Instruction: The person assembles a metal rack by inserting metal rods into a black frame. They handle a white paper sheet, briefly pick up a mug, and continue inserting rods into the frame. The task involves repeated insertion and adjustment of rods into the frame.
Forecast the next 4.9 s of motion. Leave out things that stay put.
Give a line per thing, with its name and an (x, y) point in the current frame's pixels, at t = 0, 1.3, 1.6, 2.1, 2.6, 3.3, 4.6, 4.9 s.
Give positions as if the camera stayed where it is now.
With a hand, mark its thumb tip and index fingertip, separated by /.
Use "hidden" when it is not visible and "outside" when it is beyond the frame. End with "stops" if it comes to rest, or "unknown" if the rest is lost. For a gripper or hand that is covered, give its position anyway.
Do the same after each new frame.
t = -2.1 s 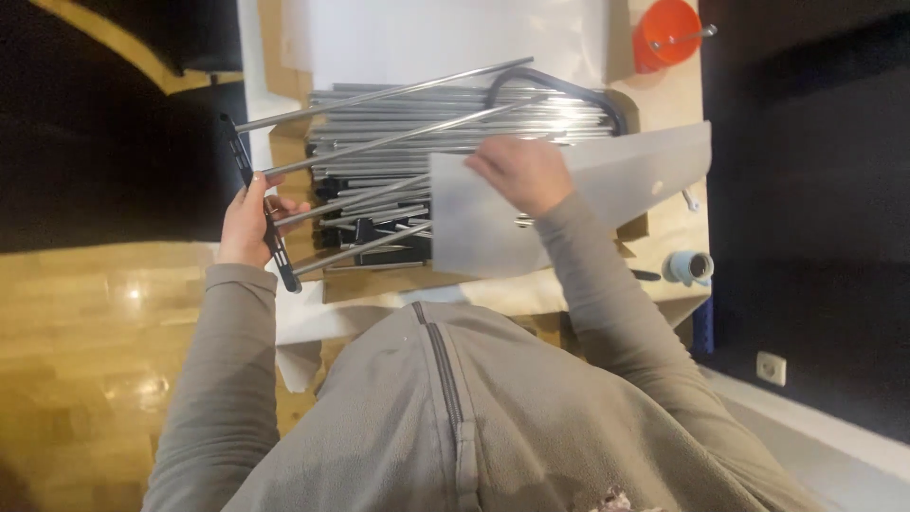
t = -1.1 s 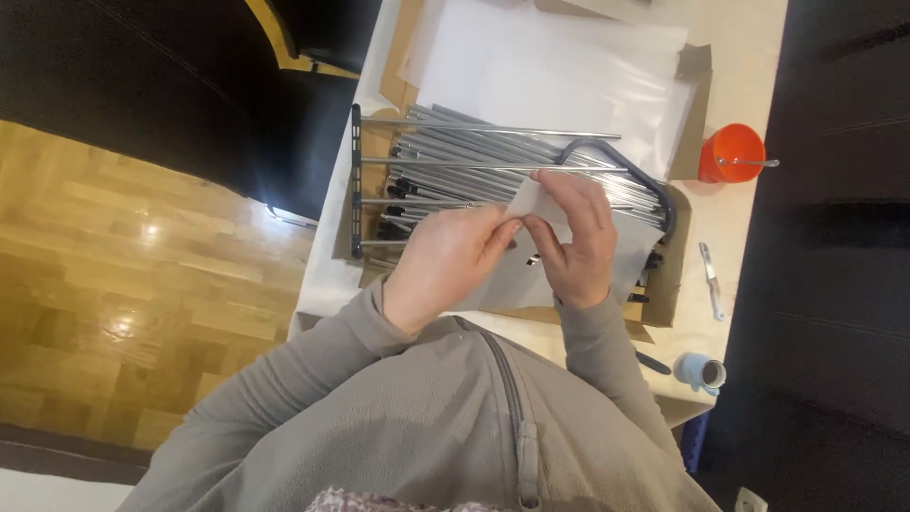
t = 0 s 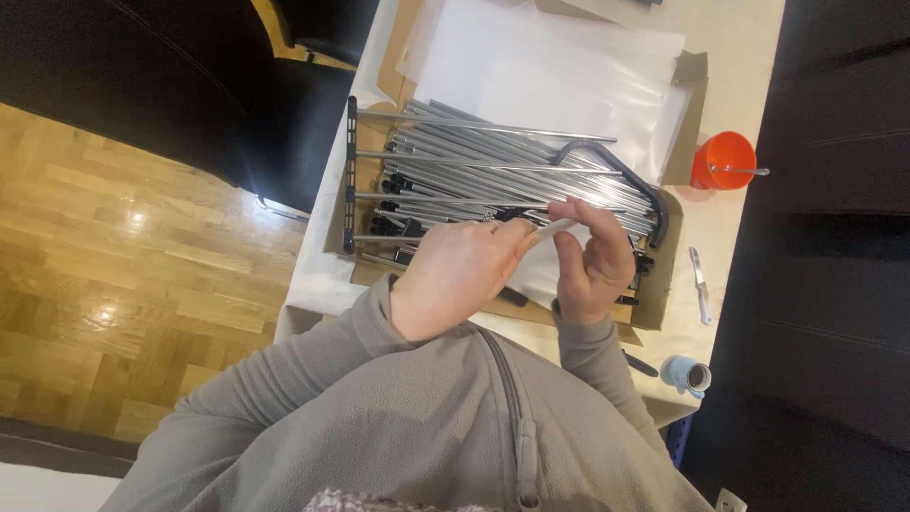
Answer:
translucent white sheet with holes: (540, 270) (572, 264) (575, 264) (560, 279) (507, 306) (478, 355) (443, 387) (434, 406)
left hand: (522, 245)/(517, 237) (526, 267)/(520, 267) (525, 268)/(521, 267) (522, 261)/(535, 249) (421, 247)/(432, 224) (414, 266)/(417, 251) (386, 322)/(407, 305) (393, 355)/(410, 336)
right hand: (557, 230)/(576, 203) (554, 248)/(579, 238) (546, 246)/(560, 244) (546, 262)/(567, 234) (495, 256)/(499, 251) (485, 290)/(481, 287) (462, 332)/(462, 329) (467, 359)/(471, 358)

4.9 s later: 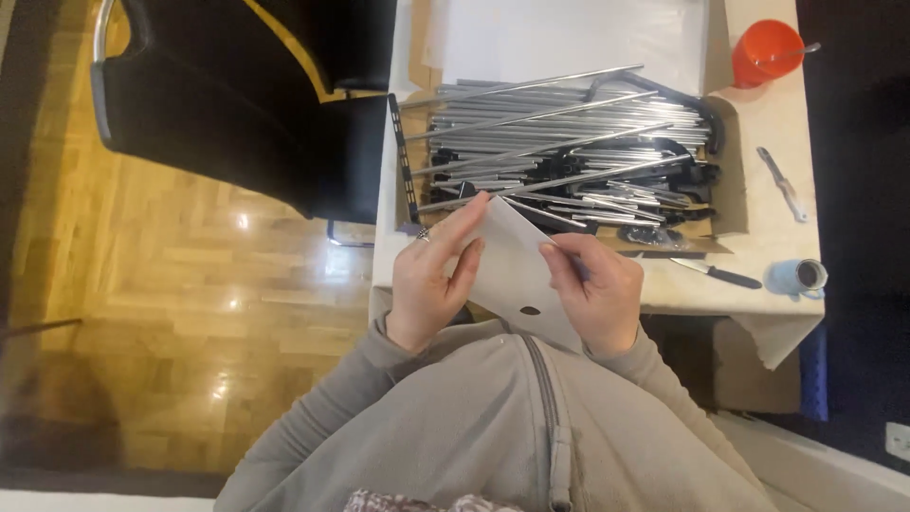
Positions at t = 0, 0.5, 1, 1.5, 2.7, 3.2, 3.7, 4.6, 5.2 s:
translucent white sheet with holes: (526, 284) (587, 378) (621, 411) (631, 416) (611, 228) (634, 172) (658, 118) (787, 112) (787, 108)
small light blue mug: (795, 277) (795, 277) (795, 277) (795, 277) (795, 277) (791, 272) outside outside outside
left hand: (478, 239)/(489, 205) (548, 325)/(563, 300) (610, 351)/(609, 349) (585, 359)/(569, 350) (473, 146)/(464, 171) unknown
right hand: (547, 246)/(550, 244) (613, 327)/(610, 327) (655, 348)/(654, 351) (642, 372)/(634, 361) (837, 338)/(851, 331) (767, 281)/(812, 259) outside unknown

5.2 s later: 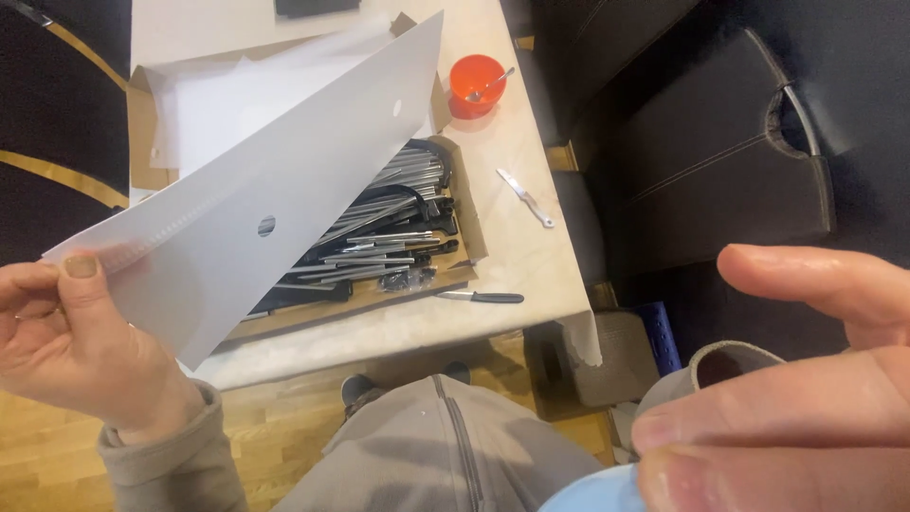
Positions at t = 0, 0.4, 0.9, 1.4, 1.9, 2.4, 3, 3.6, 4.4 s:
translucent white sheet with holes: (284, 185) (291, 184) (255, 228) (237, 407) (301, 417) (299, 340) (309, 311) (432, 299) (387, 279)
small light blue mug: (604, 495) (636, 466) (552, 255) (528, 274) stops
left hand: (74, 250)/(70, 277) (73, 250)/(76, 264) (27, 328)/(54, 329) outside outside (166, 410)/(183, 373) (303, 232)/(296, 222) (421, 225)/(423, 220) (404, 223)/(406, 219)
right hand: (708, 458)/(667, 361) (714, 371)/(659, 337) (538, 275)/(556, 233) (516, 288)/(529, 258) (518, 292)/(537, 253) (373, 301)/(351, 250) (348, 246)/(332, 220) (439, 229)/(440, 220) (402, 232)/(417, 213)

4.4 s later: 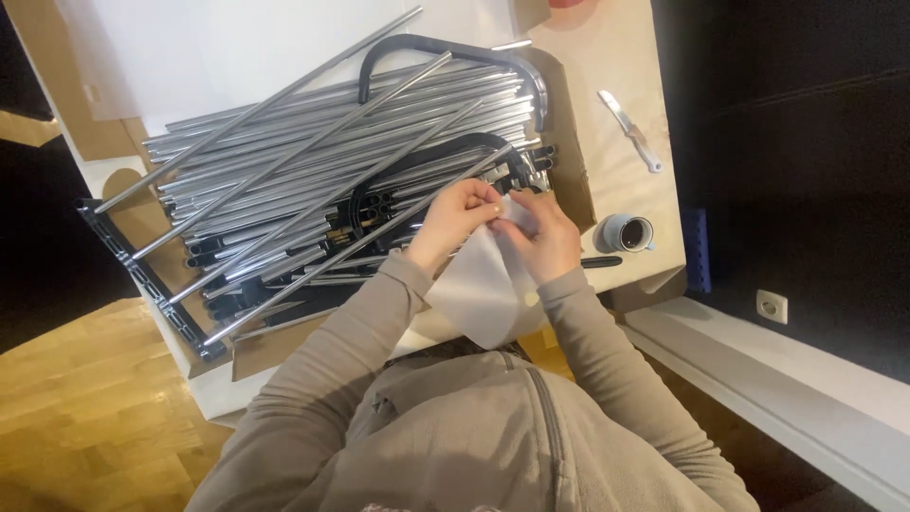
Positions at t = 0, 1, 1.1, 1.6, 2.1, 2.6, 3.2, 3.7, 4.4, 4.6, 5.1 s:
translucent white sheet with holes: (486, 284) (512, 304) (513, 306) (527, 316) (493, 322) (492, 319) (494, 323) (513, 368) (546, 484) outside outside
left hand: (499, 209)/(499, 201) (522, 246)/(535, 234) (517, 246)/(534, 238) (525, 262)/(546, 239) (520, 262)/(532, 242) (523, 265)/(531, 250) (532, 279)/(541, 277) (532, 326)/(554, 311) (566, 433)/(582, 412) (572, 472)/(586, 451) outside/(616, 511)
right hand: (497, 222)/(514, 193) (532, 246)/(543, 226) (531, 248)/(543, 229) (541, 255)/(555, 242) (520, 270)/(544, 245) (520, 275)/(544, 258) (523, 283)/(547, 262) (530, 322)/(555, 294) (580, 426)/(597, 417) (583, 472)/(600, 455) outside/(605, 488)

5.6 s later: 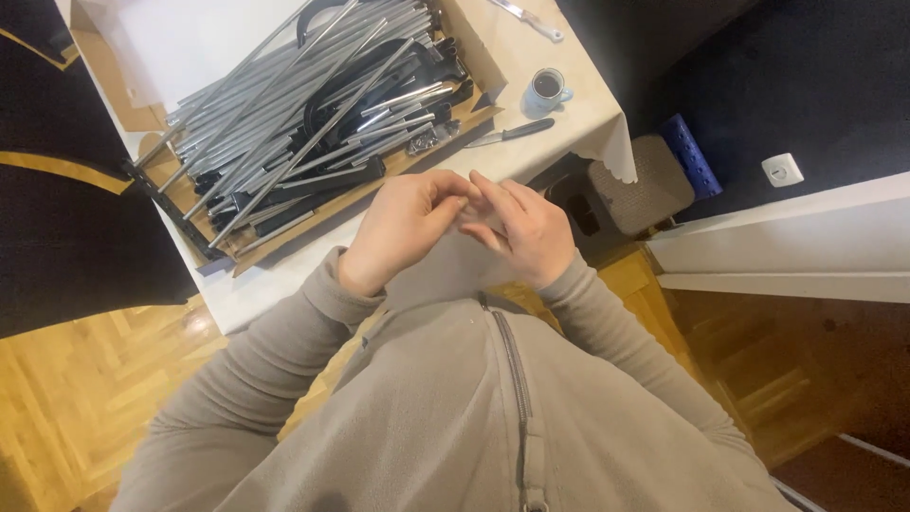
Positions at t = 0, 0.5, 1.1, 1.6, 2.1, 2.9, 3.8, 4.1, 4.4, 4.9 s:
translucent white sheet with holes: (452, 267) (467, 251) (465, 260) (467, 259) (478, 254) (482, 255) (484, 233) (488, 196) (490, 160) (456, 145)
left hand: (459, 201)/(476, 195) (470, 209)/(478, 203) (462, 211)/(470, 209) (469, 206)/(475, 201) (477, 207)/(482, 198) (481, 217)/(478, 205) (442, 179)/(440, 154) (385, 86)/(381, 72) (393, 83)/(379, 81) (371, 82)/(362, 80)
right hand: (467, 218)/(475, 181) (470, 218)/(473, 186) (466, 223)/(479, 196) (476, 210)/(481, 198) (483, 206)/(484, 195) (486, 212)/(488, 204) (510, 193)/(517, 181) (522, 162)/(532, 147) (524, 121)/(531, 109) (478, 100)/(483, 83)

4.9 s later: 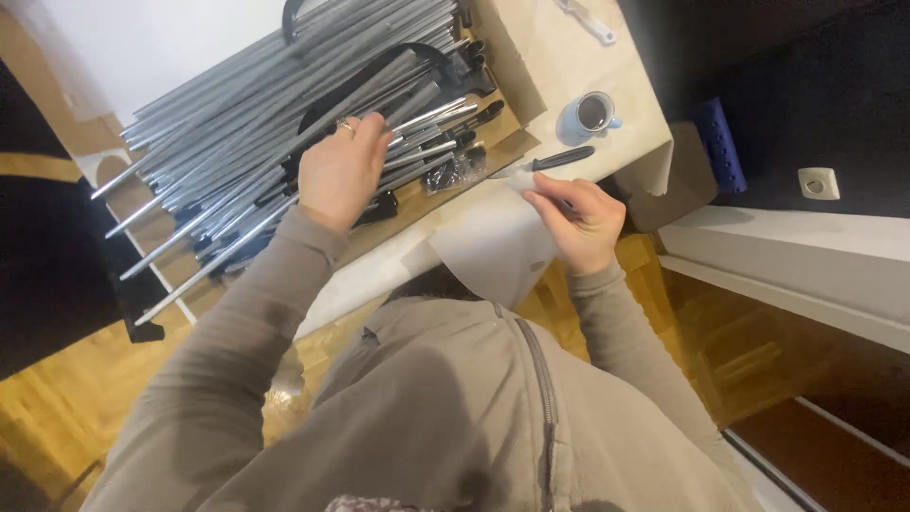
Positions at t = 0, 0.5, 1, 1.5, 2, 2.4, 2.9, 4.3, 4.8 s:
black frame bar with four metal rods: (256, 178) (259, 208) (251, 217) (248, 237) (250, 249) (238, 254) (277, 238) outside outside
translucent white sheet with holes: (498, 249) (466, 266) (470, 274) (497, 308) (471, 329) (453, 339) (449, 341) (262, 327) outside
left hand: (388, 139)/(376, 133) (399, 221)/(391, 208) (398, 236)/(393, 219) (395, 282)/(386, 249) (387, 305)/(380, 275) (389, 312)/(383, 275) (88, 255)/(95, 261) unknown
right hand: (527, 191)/(535, 178) (473, 203)/(477, 190) (468, 210)/(468, 191) (455, 256)/(450, 237) (445, 294)/(440, 277) (430, 297)/(437, 282) (438, 310)/(444, 302) (84, 445)/(78, 440) outside

